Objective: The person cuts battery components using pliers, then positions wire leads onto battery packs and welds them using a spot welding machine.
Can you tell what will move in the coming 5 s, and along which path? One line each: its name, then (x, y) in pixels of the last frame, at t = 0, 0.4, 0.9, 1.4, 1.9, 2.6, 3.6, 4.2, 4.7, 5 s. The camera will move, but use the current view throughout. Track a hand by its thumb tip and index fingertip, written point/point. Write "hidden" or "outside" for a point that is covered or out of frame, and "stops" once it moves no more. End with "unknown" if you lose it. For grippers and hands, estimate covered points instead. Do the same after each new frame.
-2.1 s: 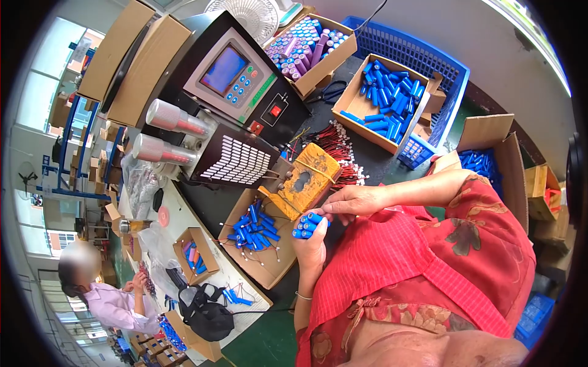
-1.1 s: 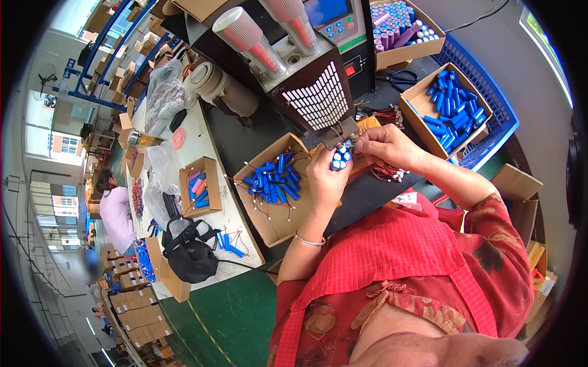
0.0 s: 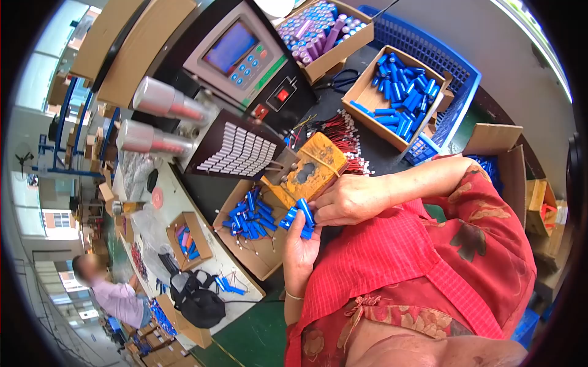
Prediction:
bunch of blue batteries: (299, 218) (305, 227) (309, 228) (292, 223) (291, 222) (295, 223) (293, 186) (291, 186) (242, 241) (260, 233)
red and black wire lead: hidden hidden hidden (345, 213) (343, 223) (337, 224) (304, 169) (302, 170) hidden hidden
left hand: (296, 213)/(301, 200) (314, 221)/(312, 206) (318, 224)/(317, 211) (306, 220)/(300, 206) (303, 219)/(294, 207) (306, 221)/(299, 208) (301, 181)/(289, 175) (300, 177)/(290, 175) (239, 233)/(238, 227) (262, 227)/(258, 218)
right hand: (327, 226)/(322, 220) (335, 231)/(332, 225) (338, 238)/(333, 232) (323, 192)/(319, 185) (333, 218)/(339, 223) (346, 230)/(343, 223) (308, 171)/(311, 171) (310, 173)/(309, 168) (350, 137)/(352, 137) (349, 132)/(353, 131)

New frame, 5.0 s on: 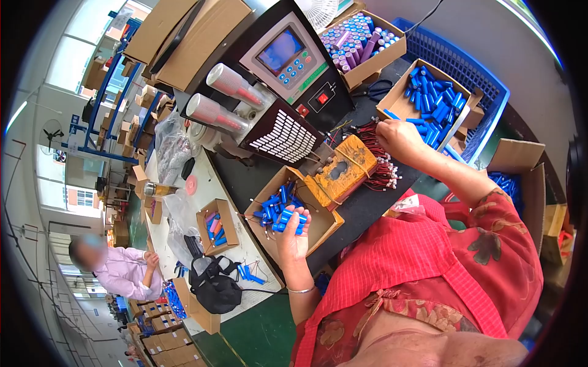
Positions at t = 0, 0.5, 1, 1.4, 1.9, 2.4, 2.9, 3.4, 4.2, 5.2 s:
bunch of blue batteries: (290, 221) (326, 197) (323, 184) (324, 179) (326, 178) (316, 196) (334, 212) (328, 211) (323, 178) (265, 231)
single blue battery: hidden hidden hidden hidden hidden (324, 180) (340, 171) hidden hidden hidden
red and black wire lead: hidden (368, 187) (344, 169) (339, 167) (338, 165) (348, 167) (345, 190) (352, 196) (342, 174) hidden
left hand: (293, 216)/(290, 207) (340, 188)/(333, 178) (336, 179)/(324, 172) (335, 174)/(325, 166) (333, 171)/(321, 166) (329, 185)/(322, 184) (337, 201)/(342, 193) (340, 204)/(338, 197) (334, 172)/(324, 166) (266, 224)/(259, 216)
right hand: (380, 136)/(384, 136) (377, 192)/(379, 188) (347, 168)/(351, 175) (341, 168)/(346, 174) (339, 166)/(344, 173) (352, 169)/(353, 181) (358, 195)/(355, 193) (364, 202)/(355, 197) (346, 173)/(349, 181) (374, 126)/(377, 124)

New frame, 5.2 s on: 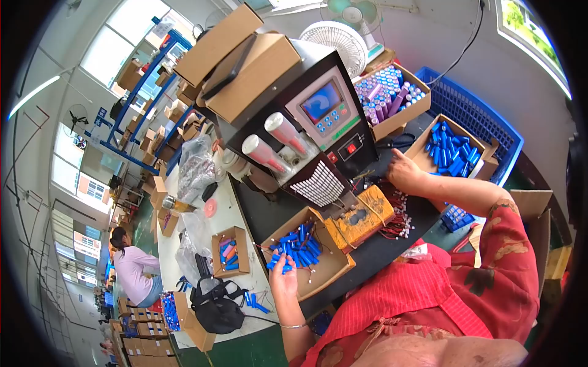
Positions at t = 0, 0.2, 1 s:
bunch of blue batteries: (280, 264) (288, 267) (321, 256)
left hand: (282, 257)/(276, 249) (279, 259)/(284, 255) (330, 250)/(325, 241)
right hand: (394, 178)/(397, 176) (394, 176)/(397, 177) (410, 168)/(408, 166)

